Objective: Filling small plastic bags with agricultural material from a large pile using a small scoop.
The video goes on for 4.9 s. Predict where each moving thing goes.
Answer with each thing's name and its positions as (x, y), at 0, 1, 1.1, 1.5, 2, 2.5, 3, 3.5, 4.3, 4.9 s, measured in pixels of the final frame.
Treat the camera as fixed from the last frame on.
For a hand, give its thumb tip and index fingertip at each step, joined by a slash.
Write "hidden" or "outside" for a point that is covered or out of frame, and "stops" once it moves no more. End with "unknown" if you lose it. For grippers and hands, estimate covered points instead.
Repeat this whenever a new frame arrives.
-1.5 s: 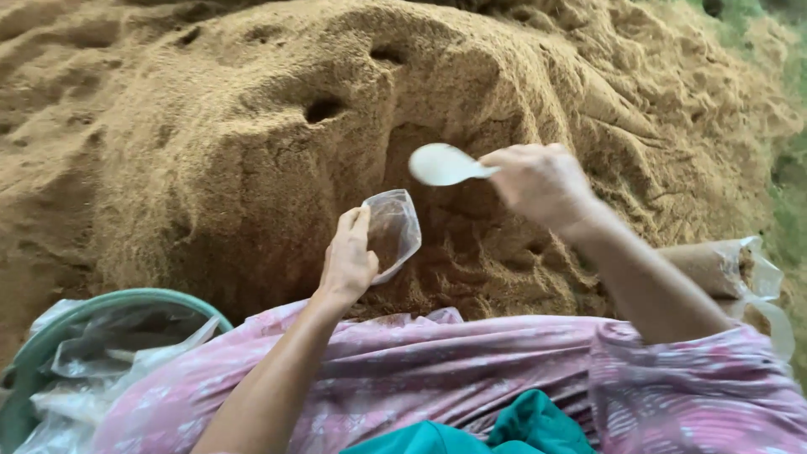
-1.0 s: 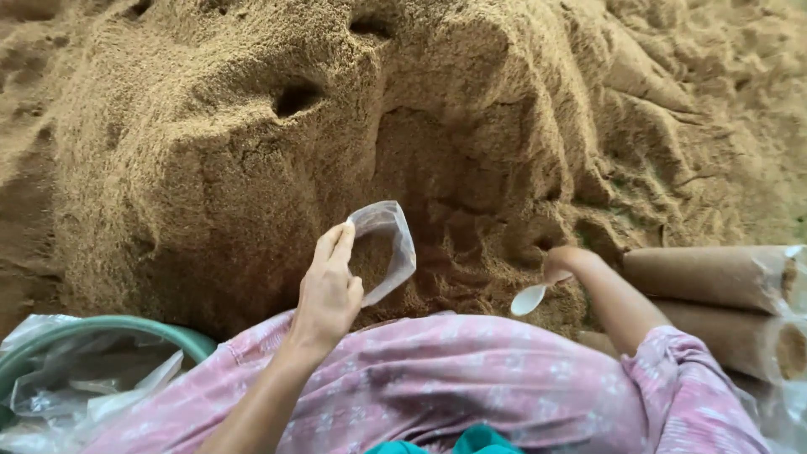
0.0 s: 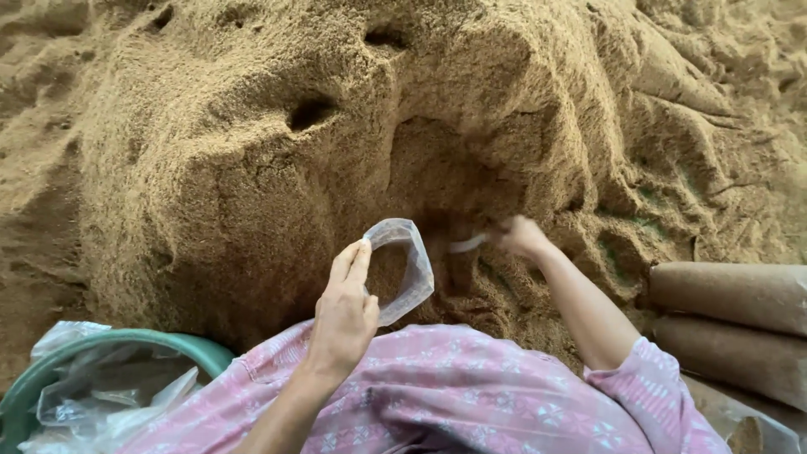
white plastic scoop: (468, 243) (467, 198) (467, 193) (466, 172) (428, 239) (407, 220) (490, 251) (457, 206) (462, 168) (395, 243)
right hand: (484, 238)/(495, 240) (469, 196)/(474, 188) (471, 200)/(475, 190) (494, 191)/(494, 183) (476, 237)/(470, 225) (462, 216)/(467, 220) (513, 254)/(516, 249) (458, 208)/(467, 204) (495, 182)/(497, 170) (449, 244)/(444, 255)

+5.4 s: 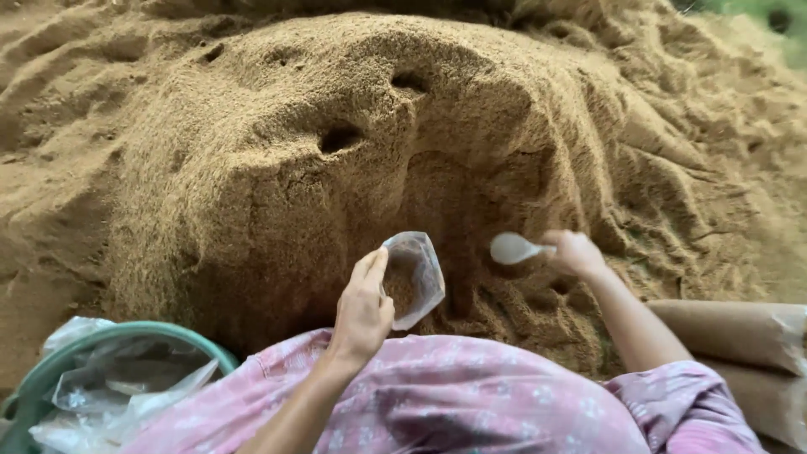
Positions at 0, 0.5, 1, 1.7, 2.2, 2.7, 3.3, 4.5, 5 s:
white plastic scoop: (516, 248) (465, 218) (461, 191) (440, 250) (465, 195) (447, 256) (458, 206) (434, 214) (479, 244)
left hand: (383, 303)/(387, 249) (388, 296)/(384, 246) (391, 292)/(388, 244) (388, 286)/(387, 238) (385, 292)/(385, 241) (387, 294)/(387, 246) (387, 292)/(387, 245) (392, 281)/(389, 233) (390, 291)/(388, 242)
right hand: (543, 256)/(539, 247) (470, 221)/(471, 211) (475, 199)/(478, 194) (480, 255)/(473, 241) (515, 210)/(508, 198) (463, 260)/(461, 264) (467, 216)/(469, 205) (485, 216)/(480, 219) (500, 253)/(501, 251)

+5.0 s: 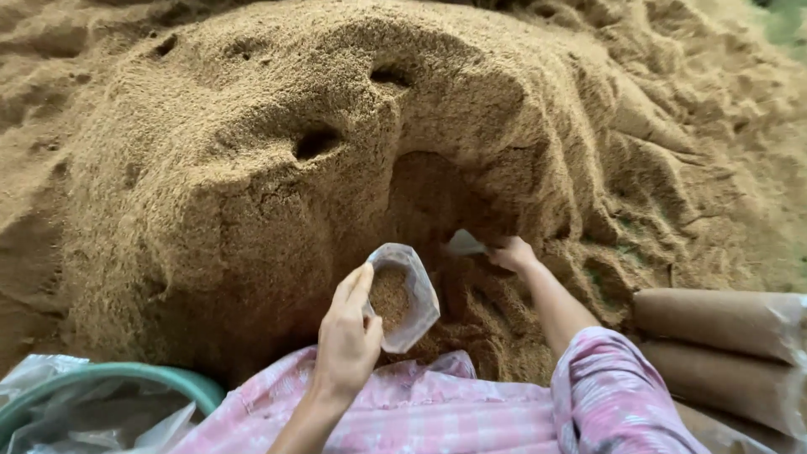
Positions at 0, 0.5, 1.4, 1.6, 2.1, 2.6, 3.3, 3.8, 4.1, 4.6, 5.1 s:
white plastic scoop: (467, 243) (447, 198) (413, 269) (409, 266) (434, 250) (438, 204) (439, 243) (395, 260) (385, 285) hidden hidden
small clear plastic bag: (401, 296) (402, 291) (402, 303) (399, 299) (398, 290) (403, 283) (402, 284) (397, 292) (402, 298) (397, 304) (418, 289)
left hand: (371, 323)/(367, 266) (373, 316)/(369, 263) (366, 309)/(370, 256) (366, 310)/(366, 256) (362, 313)/(363, 260) (372, 300)/(374, 257) (366, 287)/(380, 246) (365, 292)/(373, 255) (376, 282)/(365, 269) (371, 277)/(374, 279) (376, 281)/(381, 281)
right hand: (489, 253)/(490, 250) (456, 207)/(458, 199) (458, 280)/(460, 282) (462, 267)/(449, 265) (459, 260)/(458, 255) (447, 217)/(448, 206) (495, 255)/(489, 242) (433, 266)/(429, 269) (427, 289)/(427, 288) (400, 287)/(400, 278) (405, 268)/(407, 268)

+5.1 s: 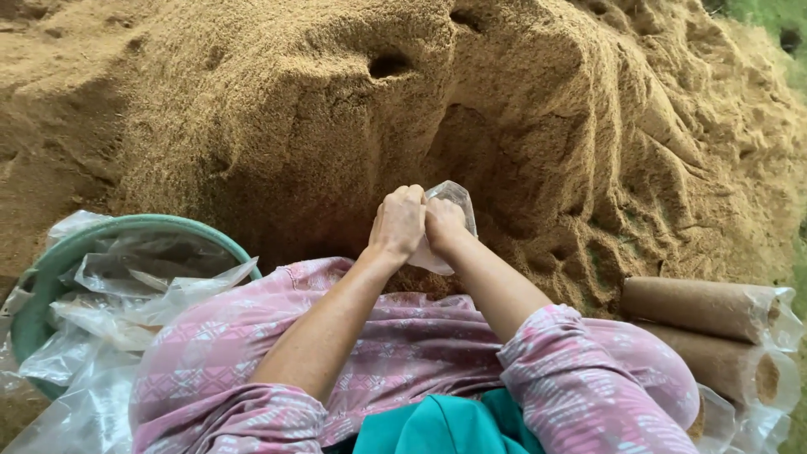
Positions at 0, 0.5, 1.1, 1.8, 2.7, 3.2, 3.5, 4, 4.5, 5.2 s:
white plastic scoop: hidden hidden hidden hidden (411, 156) (435, 183) (437, 182) (434, 179) (433, 173) (430, 179)
left hand: (413, 207)/(416, 209) (413, 206)/(415, 203) (413, 230)/(399, 233) (417, 236)/(407, 242) (408, 243)/(395, 239) (400, 227)/(391, 204) (391, 220)/(395, 208) (397, 225)/(400, 191) (407, 230)/(400, 172) (413, 230)/(403, 181)
right hand: (429, 216)/(430, 218) (426, 209)/(427, 213) (430, 218)/(428, 218) (422, 213)/(424, 220) (446, 196)/(444, 169) (468, 212)/(469, 201) (473, 214)/(472, 206) (467, 208)/(467, 201) stops

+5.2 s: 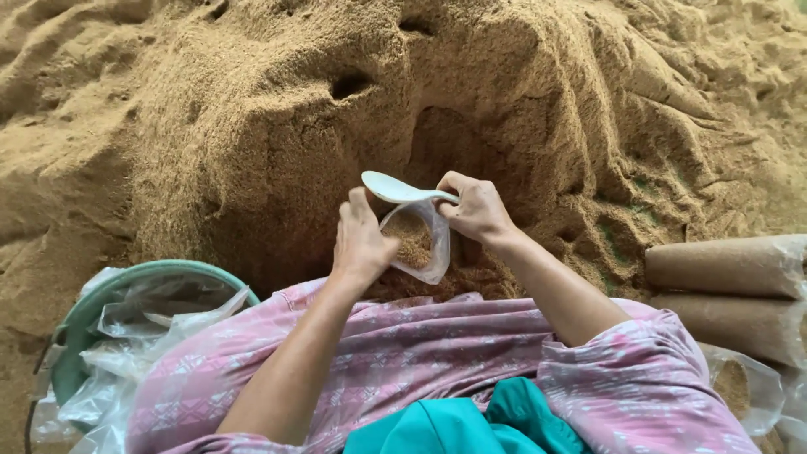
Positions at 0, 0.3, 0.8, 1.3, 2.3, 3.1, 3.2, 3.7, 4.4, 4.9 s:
white plastic scoop: (395, 189) (396, 186) (403, 183) (416, 182) (408, 186) hidden hidden hidden (408, 243) (483, 194)
left hand: (385, 240)/(368, 196) (380, 248)/(371, 209) (379, 238)/(380, 216) (399, 236)/(385, 215) (380, 234)/(380, 212) (381, 236)/(401, 218) (378, 239)/(399, 216) (380, 245)/(399, 220) (375, 239)/(393, 209) (376, 251)/(387, 222)
right hand: (437, 206)/(434, 199) (438, 202)/(436, 194) (444, 202)/(442, 195) (453, 202)/(450, 196) (446, 205)/(445, 198) (419, 240)/(415, 238) (407, 238)/(411, 236) (403, 234)/(404, 236) (445, 229)/(447, 239) (506, 203)/(506, 199)

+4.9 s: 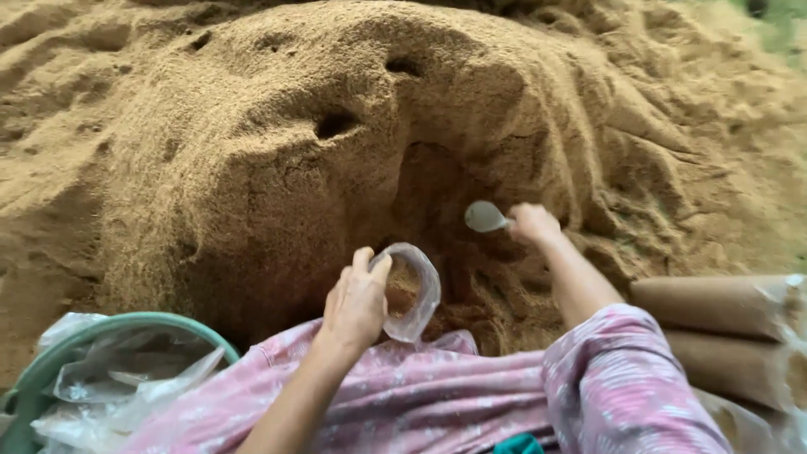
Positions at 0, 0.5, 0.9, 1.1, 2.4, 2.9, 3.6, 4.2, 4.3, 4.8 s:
white plastic scoop: (485, 217) (445, 203) (449, 179) (447, 165) (426, 261) (434, 240) (447, 176) (459, 147) (461, 155) (436, 249)
small clear plastic bag: (406, 291) (409, 285) (410, 290) (409, 286) (412, 275) (405, 272) (405, 272) (409, 280) stops
left hand: (375, 294)/(386, 261) (388, 296)/(389, 263) (392, 295)/(386, 278) (394, 295)/(388, 272) (377, 279)/(380, 247) (379, 297)/(380, 280) (378, 304)/(384, 292) (380, 294)/(381, 285) (380, 293)/(380, 279) (381, 278)/(387, 246)
right hand: (510, 228)/(509, 223) (450, 208)/(451, 198) (457, 188)/(451, 185) (460, 181)/(460, 177) (466, 247)/(469, 260) (461, 242)/(461, 240) (452, 180)/(452, 174) (484, 167)/(488, 155) (486, 173)/(489, 161) (473, 256)/(467, 240)

